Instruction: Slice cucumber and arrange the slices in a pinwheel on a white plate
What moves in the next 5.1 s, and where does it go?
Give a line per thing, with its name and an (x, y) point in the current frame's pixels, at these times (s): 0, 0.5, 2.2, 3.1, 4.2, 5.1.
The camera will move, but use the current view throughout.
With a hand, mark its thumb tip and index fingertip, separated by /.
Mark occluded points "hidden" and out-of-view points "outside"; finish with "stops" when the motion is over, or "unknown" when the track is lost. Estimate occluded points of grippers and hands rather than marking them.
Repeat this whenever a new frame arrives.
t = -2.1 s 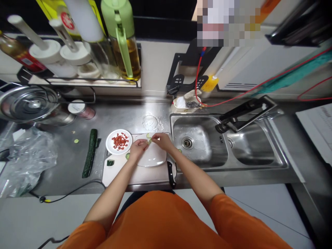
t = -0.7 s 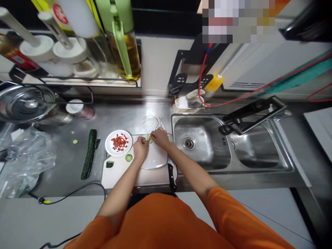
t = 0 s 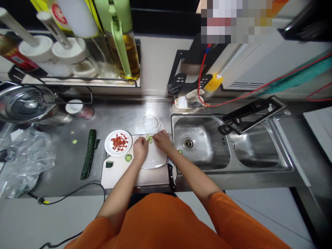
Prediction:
thin cucumber slice: hidden hidden (129, 158) (151, 157) (161, 148) (162, 148)
left hand: (147, 140)/(146, 141) (146, 140)/(145, 140) (131, 159)/(128, 161) (149, 154)/(151, 158) (159, 150)/(159, 150) (158, 155)/(161, 152)
right hand: (154, 138)/(153, 138) (155, 139)/(153, 138) (153, 164)/(151, 165) (154, 159)/(153, 159) (164, 146)/(163, 147) (167, 154)/(165, 150)

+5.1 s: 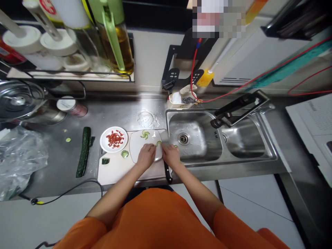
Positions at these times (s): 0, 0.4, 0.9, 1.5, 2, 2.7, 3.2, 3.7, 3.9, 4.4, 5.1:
thin cucumber slice: hidden hidden hidden hidden (125, 153) (135, 153) (152, 153) (156, 148) (158, 145) stops
left hand: (154, 150)/(157, 146) (154, 152)/(157, 146) (154, 152)/(156, 146) (144, 151)/(147, 146) (124, 155)/(122, 155) (135, 154)/(133, 153) (152, 154)/(150, 153) (156, 149)/(154, 148) (155, 145)/(154, 142) (155, 141)/(155, 141) (154, 141)/(155, 141)
right hand: (163, 149)/(161, 144) (162, 150)/(160, 142) (163, 150)/(160, 142) (161, 150)/(160, 143) (153, 157)/(151, 157) (149, 155)/(146, 152) (155, 152)/(153, 153) (160, 151)/(158, 151) (161, 147)/(160, 146) (161, 145)/(161, 145) (160, 144)/(160, 145)

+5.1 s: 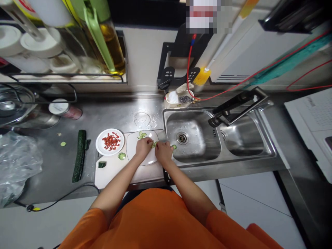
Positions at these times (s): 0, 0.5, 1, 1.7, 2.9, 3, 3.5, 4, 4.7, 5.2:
thin cucumber slice: hidden hidden hidden (121, 155) (136, 160) (138, 160) (142, 160) stops
left hand: (152, 142)/(152, 142) (152, 142)/(152, 142) (131, 147)/(131, 146) (121, 157)/(120, 157) (136, 160)/(135, 159) (139, 160)/(138, 159) (141, 154)/(142, 156) (141, 156)/(142, 153) (141, 155)/(143, 155) (142, 156)/(142, 157)
right hand: (158, 146)/(157, 146) (157, 146)/(157, 147) (157, 154)/(156, 155) (149, 161)/(150, 163) (140, 159)/(138, 157) (141, 158)/(140, 158) (145, 158)/(143, 159) (148, 159)/(148, 157) (147, 159)/(147, 161) (147, 165)/(145, 162)

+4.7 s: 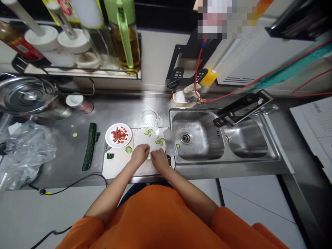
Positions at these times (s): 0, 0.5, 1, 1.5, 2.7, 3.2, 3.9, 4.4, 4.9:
thin cucumber slice: hidden hidden hidden hidden (129, 149) (138, 150) (148, 152) stops
left hand: (147, 150)/(149, 150) (148, 150)/(148, 152) (148, 150)/(149, 152) (137, 148)/(139, 147) (129, 150)/(127, 152) (139, 150)/(136, 150) (147, 148)/(148, 153) (148, 153)/(147, 151) (146, 155)/(146, 153)
right hand: (153, 154)/(152, 156) (153, 159)/(150, 157) (152, 161)/(150, 157) (156, 157)/(154, 155) (157, 158)/(156, 158) (154, 150)/(152, 152) stops

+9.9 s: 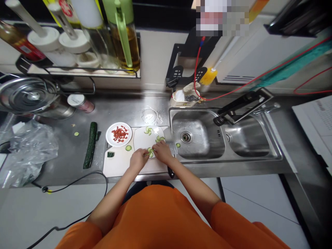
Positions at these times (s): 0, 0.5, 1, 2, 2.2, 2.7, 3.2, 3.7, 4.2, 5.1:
thin cucumber slice: hidden hidden hidden (129, 148) (129, 147) (138, 149) (141, 149) (141, 146) (139, 143) (139, 142)
left hand: (147, 155)/(148, 154) (147, 155)/(149, 154) (147, 155)/(148, 153) (128, 150)/(126, 149) (129, 150)/(127, 150) (137, 149)/(134, 150) (140, 146)/(141, 149) (139, 145)/(138, 143) (135, 143)/(136, 142) (138, 150)/(139, 145)
right hand: (154, 150)/(153, 150) (153, 150)/(152, 149) (155, 150)/(152, 148) (158, 155)/(157, 155) (159, 155)/(157, 155) (150, 150)/(147, 148) (144, 148)/(143, 149) (145, 145)/(143, 145) (143, 140)/(142, 140) (144, 147)/(142, 144)

